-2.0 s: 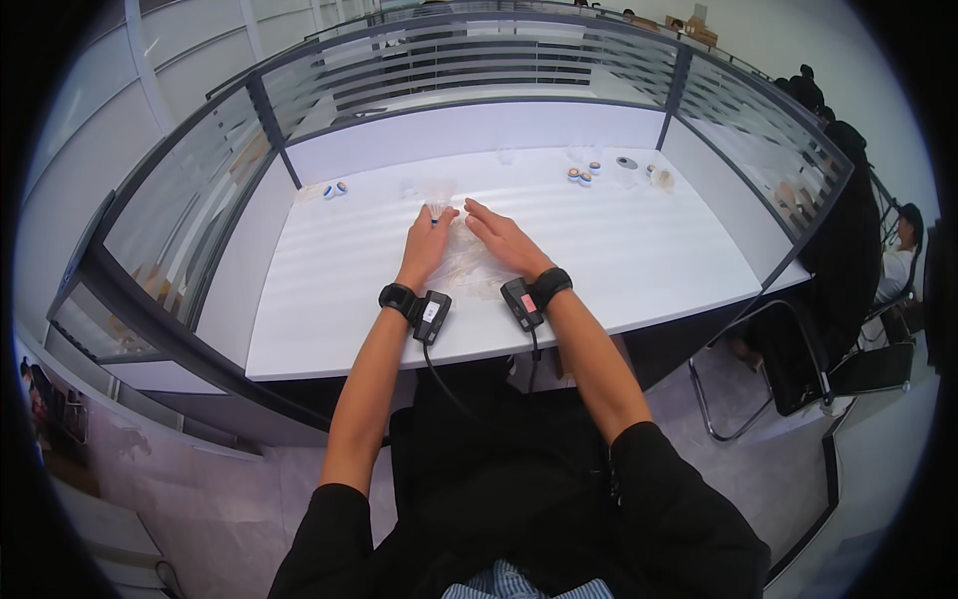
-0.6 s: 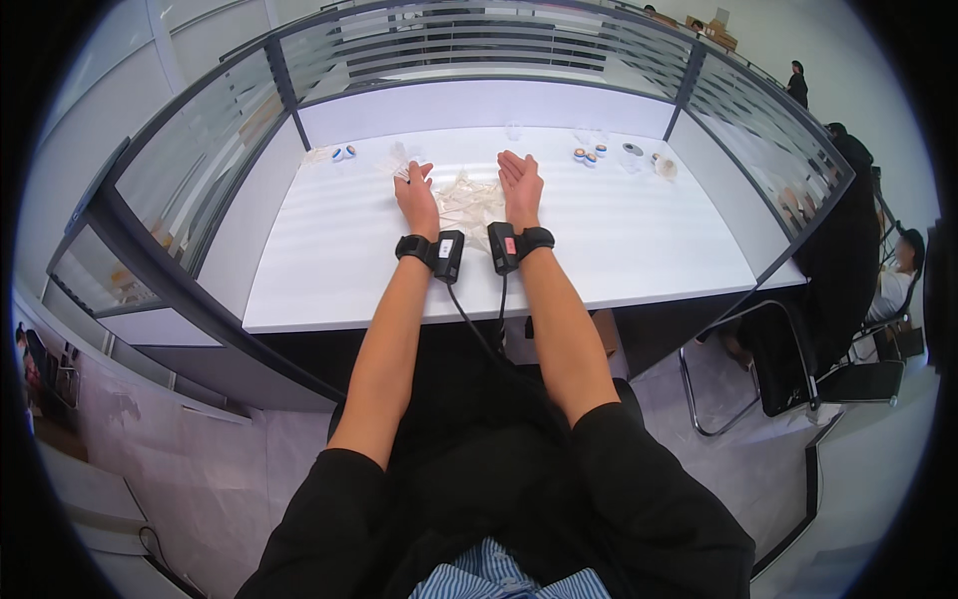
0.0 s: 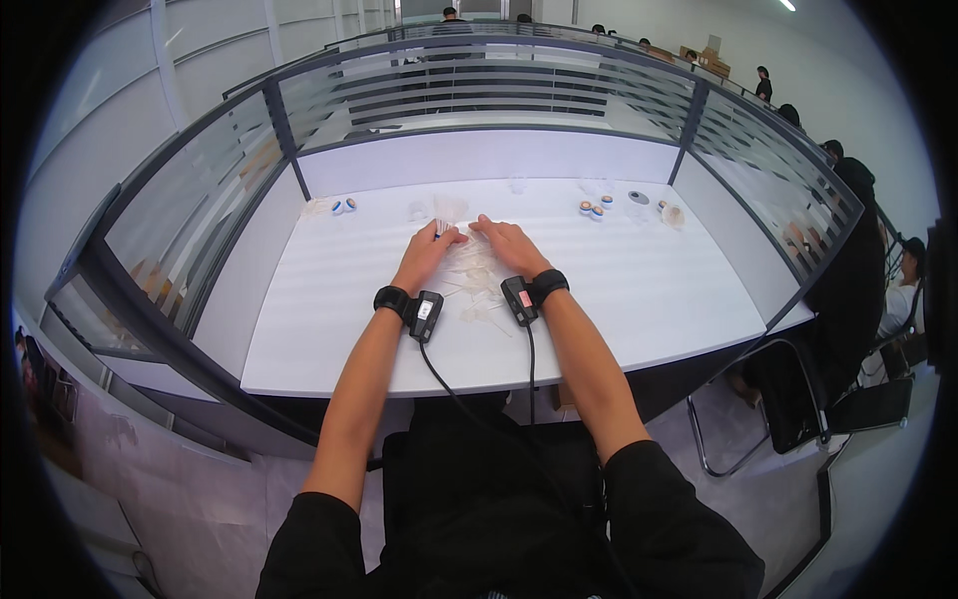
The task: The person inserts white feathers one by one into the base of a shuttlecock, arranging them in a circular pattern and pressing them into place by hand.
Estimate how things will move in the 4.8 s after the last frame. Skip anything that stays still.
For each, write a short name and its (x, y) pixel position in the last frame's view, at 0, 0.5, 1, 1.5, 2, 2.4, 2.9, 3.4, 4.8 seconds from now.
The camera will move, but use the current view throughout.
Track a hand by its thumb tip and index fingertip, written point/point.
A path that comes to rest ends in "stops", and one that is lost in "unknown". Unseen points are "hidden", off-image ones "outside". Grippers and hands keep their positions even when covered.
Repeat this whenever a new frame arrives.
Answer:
partly assembled white shuttlecock: (445, 217) (423, 215) (427, 213) (419, 214) (427, 218) (422, 215) (422, 215) (426, 220) (430, 227)
left hand: (454, 232)/(458, 239) (436, 223)/(444, 230) (436, 219)/(438, 235) (438, 222)/(431, 227) (440, 229)/(426, 226) (434, 229)/(418, 213) (438, 230)/(419, 215) (444, 231)/(424, 221) (449, 237)/(430, 228)
right hand: (483, 219)/(475, 233) (468, 247)/(472, 243) (469, 253)/(474, 249) (475, 261)/(472, 255) (480, 242)/(479, 238) (481, 238)/(476, 233) (487, 233)/(483, 230) (482, 237)/(486, 231) (460, 240)/(469, 238)

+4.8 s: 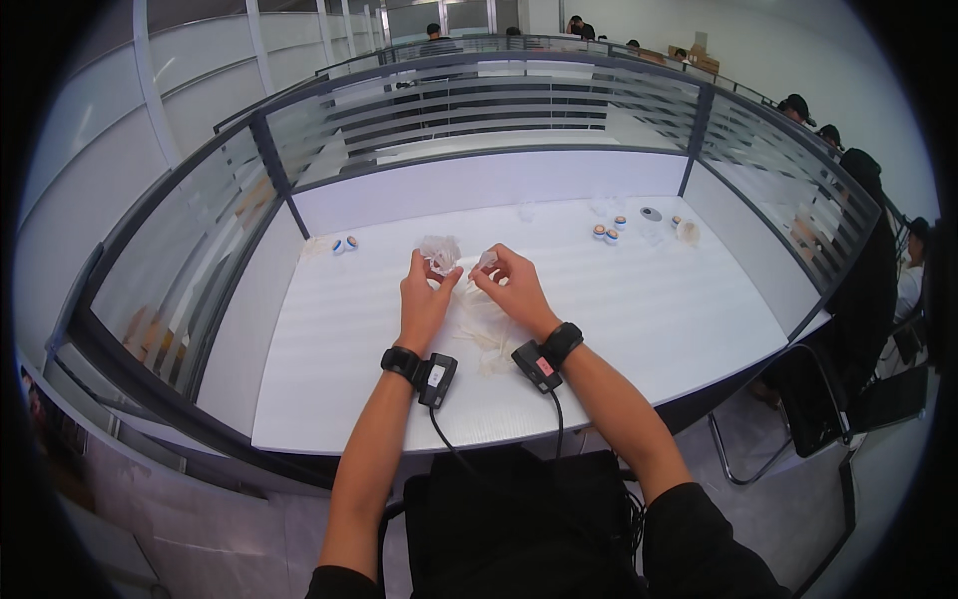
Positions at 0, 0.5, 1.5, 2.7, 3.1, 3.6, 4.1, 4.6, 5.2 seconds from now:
partly assembled white shuttlecock: (440, 258) (436, 251) (453, 252) (455, 251) (455, 257) stops
white feather: (484, 262) (473, 266) (457, 274) (489, 245) (486, 247) (481, 252) (484, 251) stops
right hand: (473, 271)/(482, 268) (462, 271)/(467, 268) (448, 285)/(458, 282) (480, 250)/(491, 254) stops

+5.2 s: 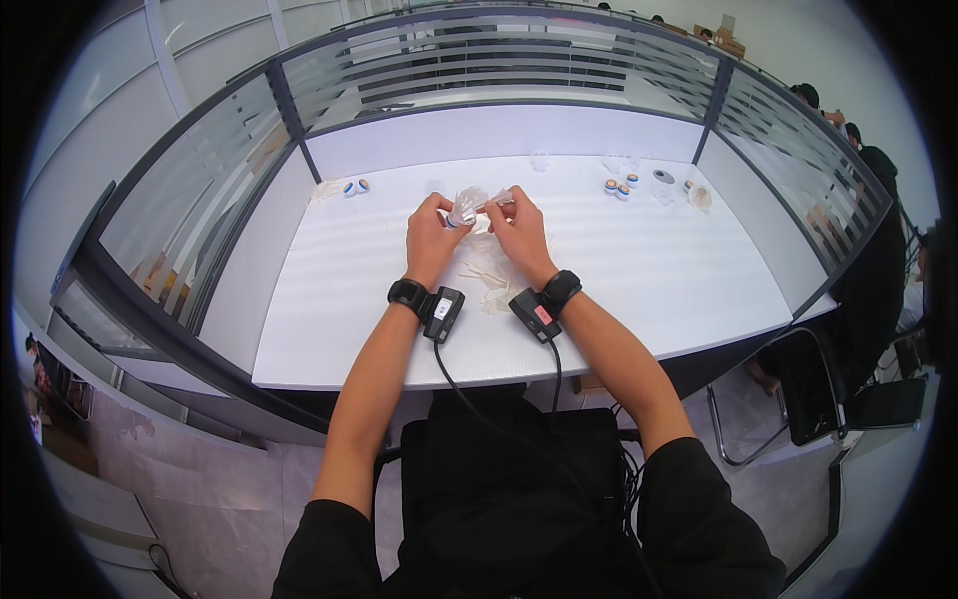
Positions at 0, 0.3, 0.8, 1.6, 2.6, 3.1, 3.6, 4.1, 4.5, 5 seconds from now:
partly assembled white shuttlecock: (467, 207) (452, 205) (456, 205) (448, 196) (457, 211) (454, 214) (451, 214) (442, 206) stops
left hand: (474, 223)/(452, 214) (459, 222)/(441, 216) (465, 220)/(442, 216) (468, 211)/(450, 200) (485, 224)/(478, 214) stops

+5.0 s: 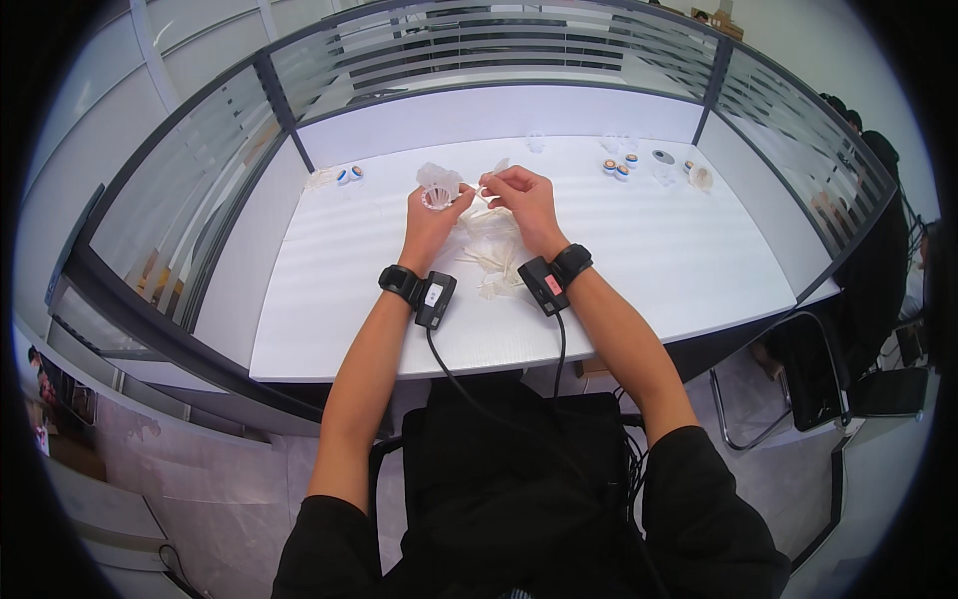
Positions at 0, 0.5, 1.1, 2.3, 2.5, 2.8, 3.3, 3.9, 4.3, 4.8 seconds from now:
partly assembled white shuttlecock: (439, 189) (446, 193) (456, 200) (466, 208) (466, 208) (467, 209) (471, 213) (474, 215) (459, 202) (436, 189)
white feather: (495, 171) (493, 174) (485, 180) (487, 185) (487, 183) (487, 183) (483, 184) (482, 182) (480, 205) (477, 199)
left hand: (472, 194)/(468, 191) (477, 204)/(471, 198) (481, 220)/(472, 201) (485, 225)/(469, 201) (483, 226)/(467, 200) (485, 225)/(470, 200) (484, 223)/(469, 203) (480, 226)/(470, 203) (466, 208)/(455, 189) (460, 196)/(448, 184)
right hand: (486, 178)/(484, 181) (483, 185)/(483, 188) (481, 190)/(481, 193) (482, 192)/(482, 197) (482, 192)/(481, 196) (481, 191)/(481, 197) (479, 193)/(479, 199) (482, 193)/(479, 199) (471, 211)/(471, 215) (477, 194)/(472, 199)

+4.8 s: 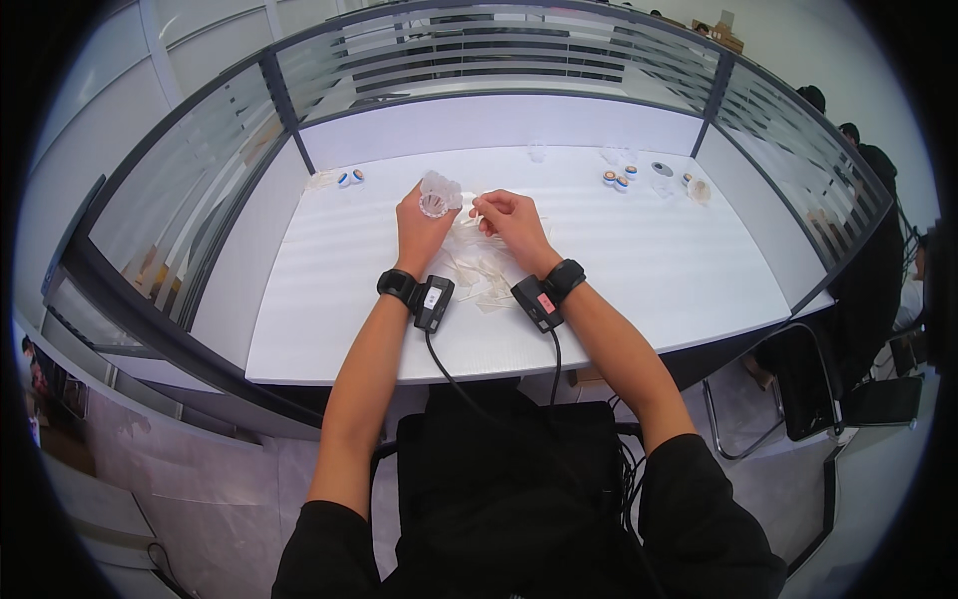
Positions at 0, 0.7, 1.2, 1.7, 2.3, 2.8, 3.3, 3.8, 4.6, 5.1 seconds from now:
partly assembled white shuttlecock: (437, 196) (450, 203) (454, 207) (456, 207) (450, 204) (404, 194) (415, 190) (431, 188) (456, 197) (458, 199)
white feather: (477, 207) (492, 182) (487, 186) (487, 183) (484, 183) (478, 193) (484, 185) (486, 182) (488, 186) (491, 189)
left hand: (460, 204)/(448, 191) (477, 215)/(472, 206) (480, 219)/(469, 206) (481, 211)/(471, 203) (477, 206)/(469, 200) (432, 184)/(424, 185) (448, 192)/(436, 192) (449, 202)/(441, 185) (470, 215)/(455, 202) (468, 217)/(456, 202)
right hand: (477, 202)/(472, 207) (485, 193)/(483, 196) (483, 196)/(482, 201) (482, 194)/(480, 199) (480, 194)/(478, 200) (478, 198)/(475, 204) (481, 195)/(478, 200) (478, 195)/(478, 199) (479, 192)/(485, 193) (480, 193)/(490, 196)

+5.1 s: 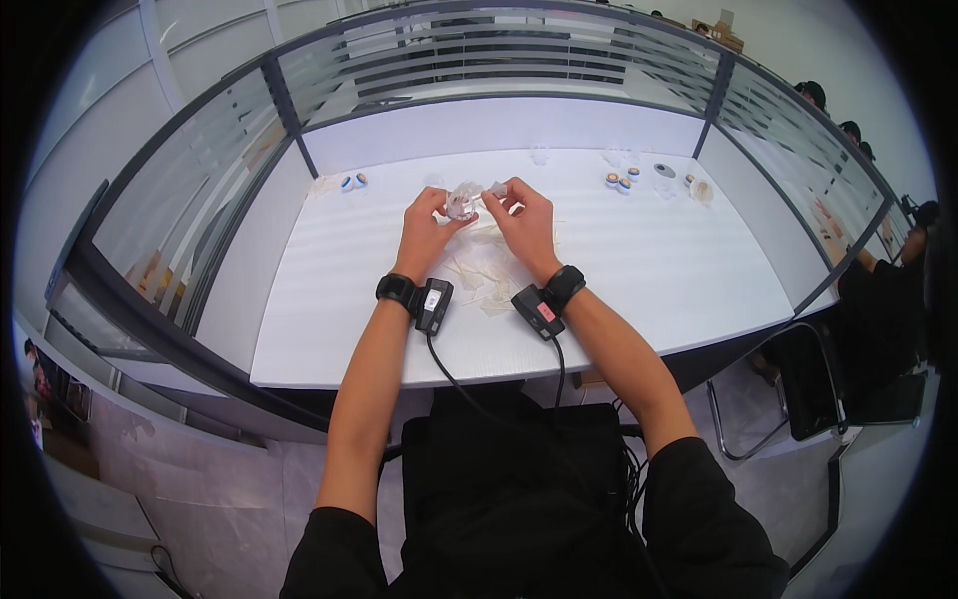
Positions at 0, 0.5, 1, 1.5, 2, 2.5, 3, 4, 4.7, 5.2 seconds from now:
partly assembled white shuttlecock: (463, 202) (463, 207) (461, 204) (461, 202) (462, 207) (452, 196) (439, 192) (434, 193) (448, 202) (443, 200)
white feather: (495, 192) (490, 193) (479, 196) (475, 195) (475, 200) (467, 187) hidden hidden hidden hidden
left hand: (472, 220)/(461, 205) (474, 220)/(463, 205) (476, 219)/(462, 202) (476, 220)/(461, 200) (474, 221)/(464, 203) (461, 211)/(447, 202) (459, 206)/(441, 206) (442, 208)/(430, 191) (450, 211)/(441, 190) (449, 206)/(439, 187)
right hand: (484, 196)/(494, 199) (481, 198)/(489, 202) (483, 195)/(489, 195) (481, 199)/(486, 198) (480, 203)/(485, 203) (477, 208)/(482, 203) (466, 249)/(471, 235) (474, 205)/(481, 211) (469, 218)/(475, 226) (471, 208)/(474, 219)

